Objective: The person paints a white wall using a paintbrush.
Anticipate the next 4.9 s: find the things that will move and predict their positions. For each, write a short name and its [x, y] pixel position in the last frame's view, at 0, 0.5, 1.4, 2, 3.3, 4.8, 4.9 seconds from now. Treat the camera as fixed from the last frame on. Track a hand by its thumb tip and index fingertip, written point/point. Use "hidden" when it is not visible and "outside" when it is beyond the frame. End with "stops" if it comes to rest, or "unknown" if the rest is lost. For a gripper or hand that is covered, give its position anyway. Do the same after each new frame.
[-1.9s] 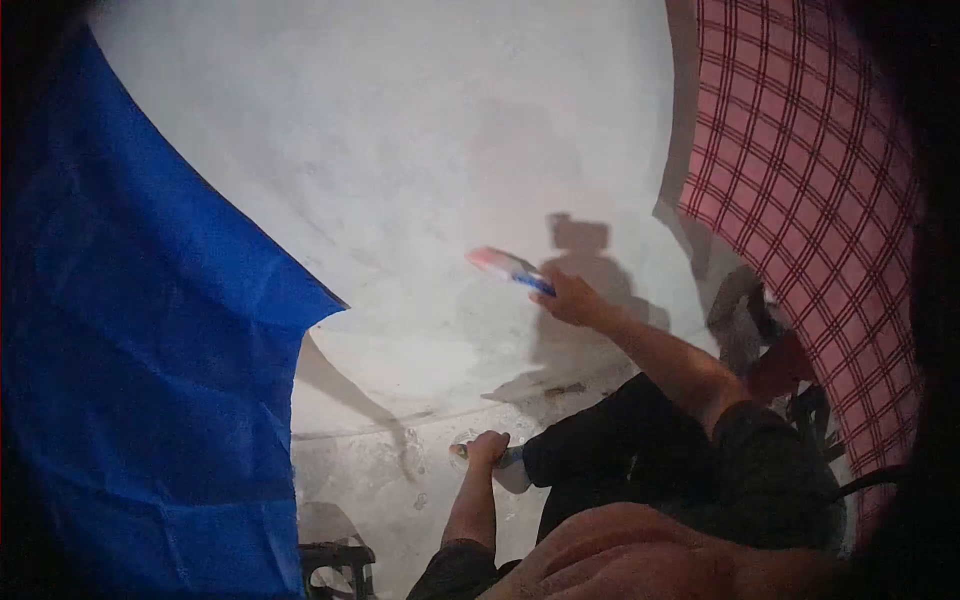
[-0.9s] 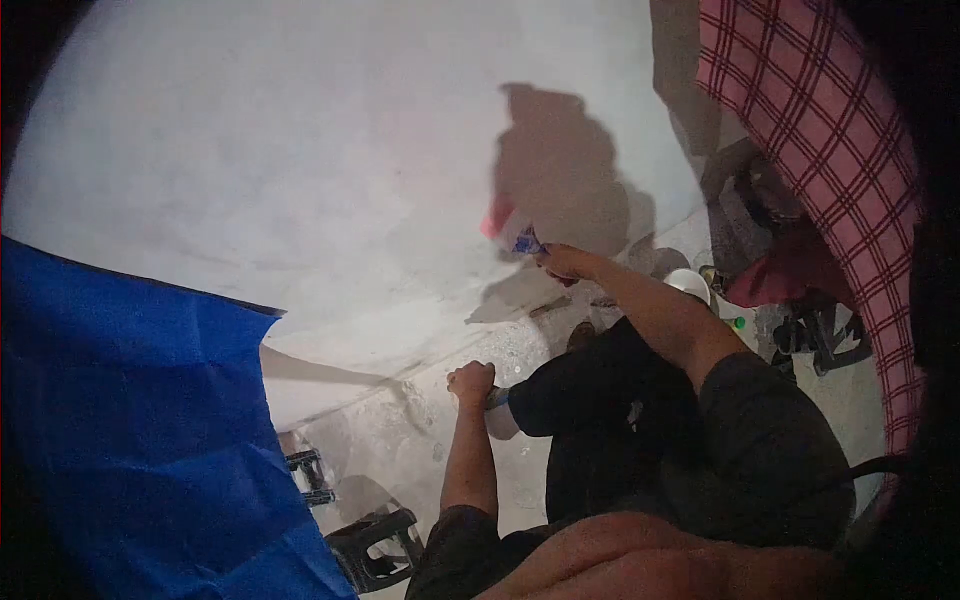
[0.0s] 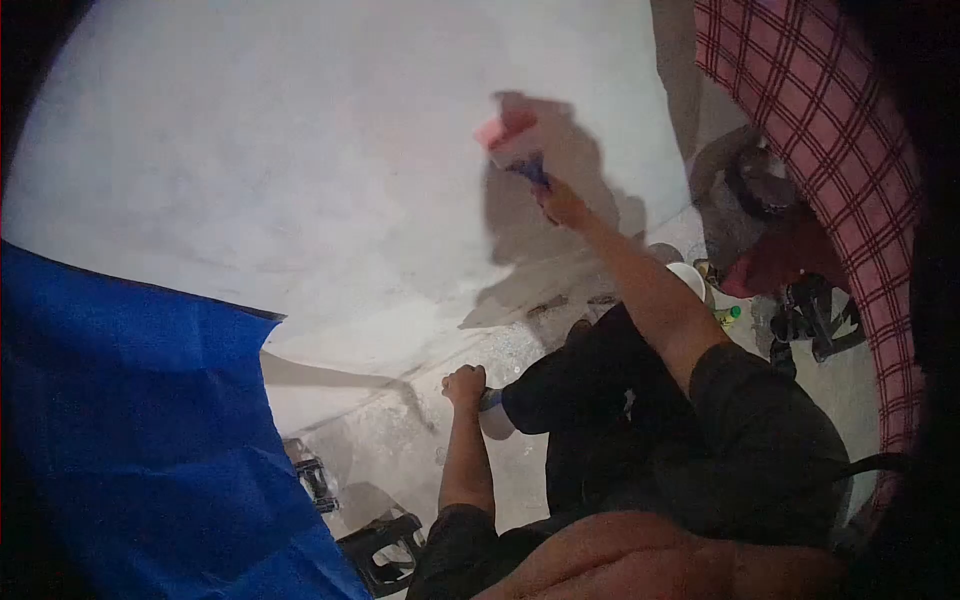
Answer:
wide paintbrush with blue handle and pink bristles: [523, 157] [580, 254] [487, 186] [550, 230] [548, 167] [553, 84] [577, 104]
left hand: [478, 369]/[471, 373] [485, 372]/[475, 379] [475, 375]/[470, 380] [492, 380]/[479, 383] [504, 365]/[497, 375] [499, 361]/[490, 368] [498, 362]/[491, 369]
right hand: [533, 179]/[535, 178] [582, 258]/[592, 258] [508, 209]/[508, 222] [567, 243]/[582, 254] [565, 197]/[563, 206] [574, 123]/[559, 136] [584, 138]/[571, 150]

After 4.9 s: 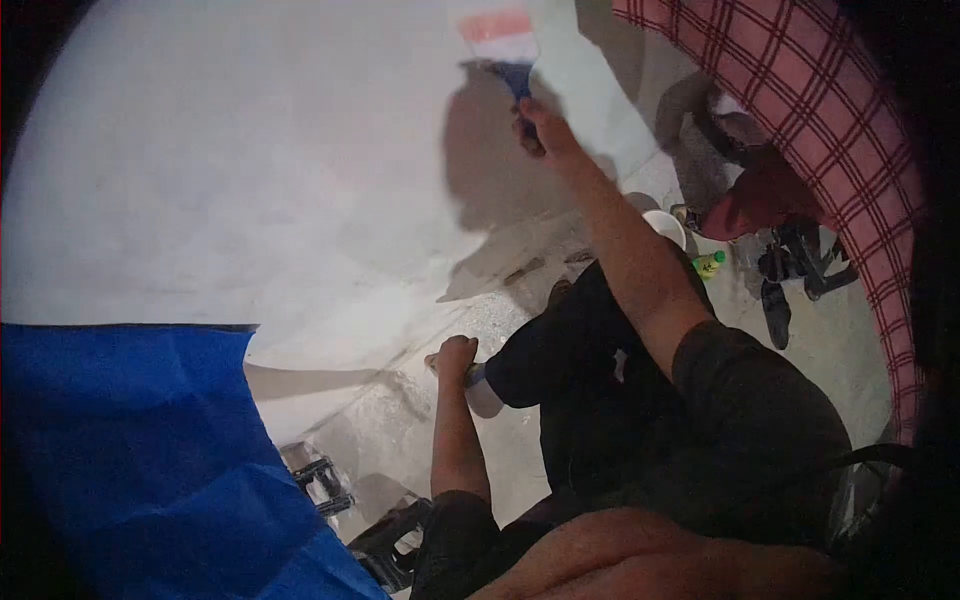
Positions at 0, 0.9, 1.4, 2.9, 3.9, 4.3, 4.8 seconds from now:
wide paintbrush with blue handle and pink bristles: [511, 64] [524, 185] [557, 259] [358, 274] [408, 250] [367, 167] [460, 227]
left hand: [473, 341]/[469, 349] [470, 343]/[464, 349] [473, 342]/[467, 349] [470, 349]/[467, 355] [473, 368]/[469, 368] [473, 366]/[469, 364] [476, 355]/[472, 366]
right hand: [524, 100]/[512, 114] [541, 218]/[551, 229] [559, 247]/[567, 246] [396, 294]/[410, 277] [434, 270]/[450, 263] [397, 196]/[408, 183] [479, 257]/[489, 257]

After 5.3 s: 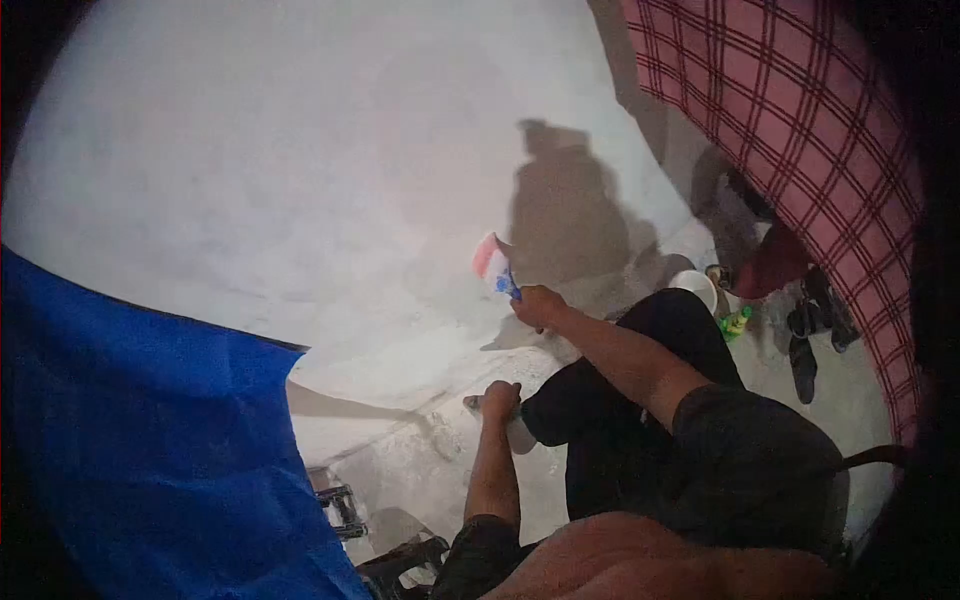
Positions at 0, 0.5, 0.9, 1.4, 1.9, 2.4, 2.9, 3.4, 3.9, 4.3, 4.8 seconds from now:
wide paintbrush with blue handle and pink bristles: [501, 276] [500, 279] [497, 283] [492, 288] [473, 322] [485, 319] [481, 329] [505, 333] [509, 324] [518, 336] [508, 340]
left hand: [515, 388]/[507, 393] [487, 398]/[474, 390] [473, 410]/[461, 405] [471, 441]/[477, 444] [464, 443]/[458, 443] [476, 419]/[474, 420] [481, 411]/[479, 411] [484, 439]/[483, 436] [484, 437]/[478, 434] [477, 430]/[477, 424] [477, 407]/[472, 407]
right hand: [514, 303]/[524, 308] [514, 305]/[525, 311] [508, 311]/[522, 314] [502, 315]/[513, 315] [496, 335]/[505, 326] [502, 330]/[515, 319] [498, 333]/[508, 320] [520, 335]/[521, 314] [525, 329]/[525, 311] [528, 341]/[530, 318] [524, 333]/[525, 308]

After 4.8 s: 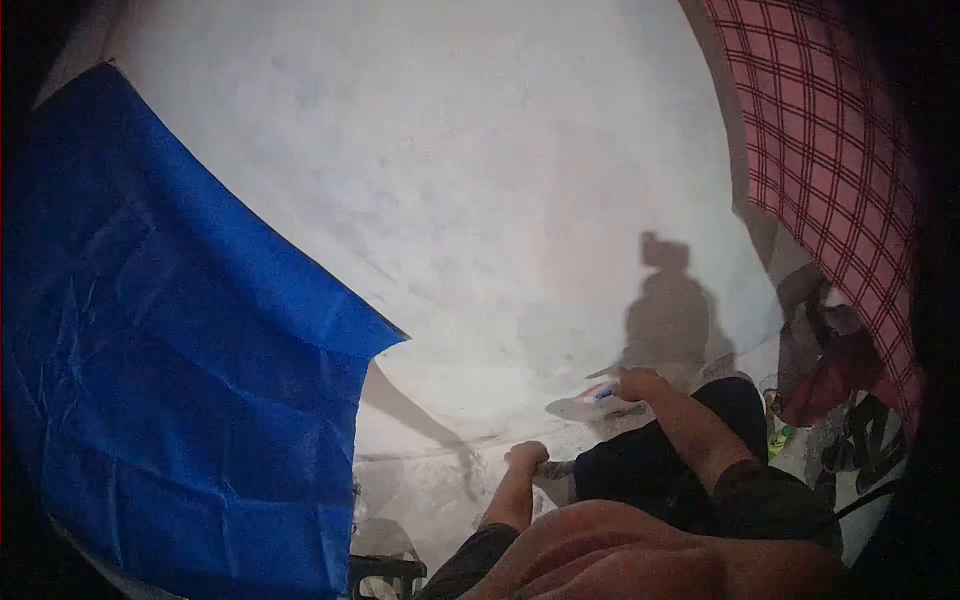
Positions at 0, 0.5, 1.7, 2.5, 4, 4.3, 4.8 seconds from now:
wide paintbrush with blue handle and pink bristles: [602, 394] [595, 395] [589, 376] [594, 384] [751, 340] [775, 403] [744, 411]
left hand: [541, 453]/[535, 452] [542, 461]/[534, 461] [541, 459]/[534, 459] [545, 457]/[539, 455] [536, 456]/[529, 460] [544, 454]/[538, 459] [564, 441]/[561, 448]
right hand: [619, 392]/[625, 371] [613, 402]/[618, 396] [601, 389]/[610, 378] [605, 393]/[614, 381] [762, 364]/[767, 356] [783, 413]/[791, 400] [752, 416]/[755, 410]

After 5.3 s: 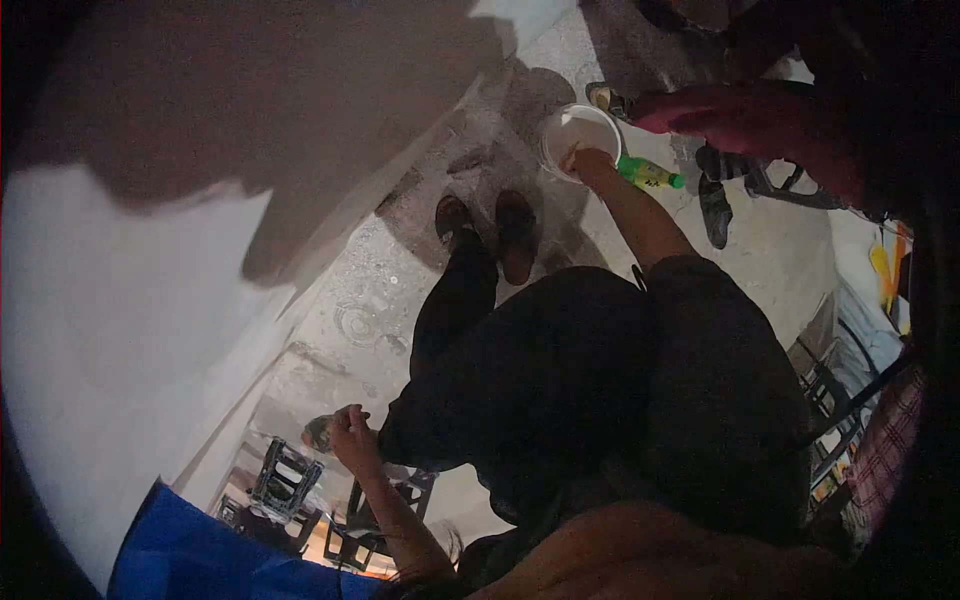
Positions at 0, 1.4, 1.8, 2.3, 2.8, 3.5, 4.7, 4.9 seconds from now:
left hand: [353, 408]/[357, 408] [404, 430]/[398, 426] [397, 424]/[396, 414] [409, 428]/[401, 418] [404, 449]/[400, 436] [387, 427]/[389, 414] [377, 428]/[379, 416] [376, 434]/[377, 419]

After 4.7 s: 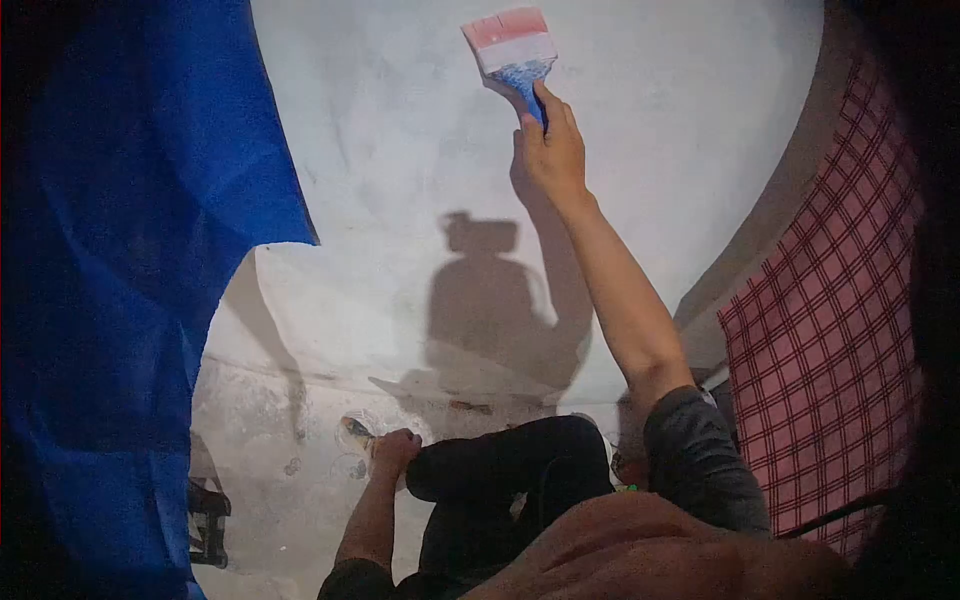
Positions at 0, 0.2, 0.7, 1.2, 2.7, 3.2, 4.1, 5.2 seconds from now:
wide paintbrush with blue handle and pink bristles: [519, 67] [520, 68] [499, 74] [488, 79] [488, 82] [491, 86] [492, 372] [553, 371]
left hand: [415, 438]/[409, 441] [417, 436]/[410, 438] [410, 436]/[404, 439] [403, 436]/[399, 438] [399, 434]/[394, 437] [397, 432]/[394, 436] [398, 436]/[389, 432] [399, 465]/[415, 469]
right hand: [529, 118]/[542, 86] [529, 119]/[541, 88] [511, 126]/[520, 94] [501, 132]/[508, 98] [492, 137]/[504, 108] [500, 139]/[511, 108] [511, 398]/[519, 382] [564, 399]/[571, 385]

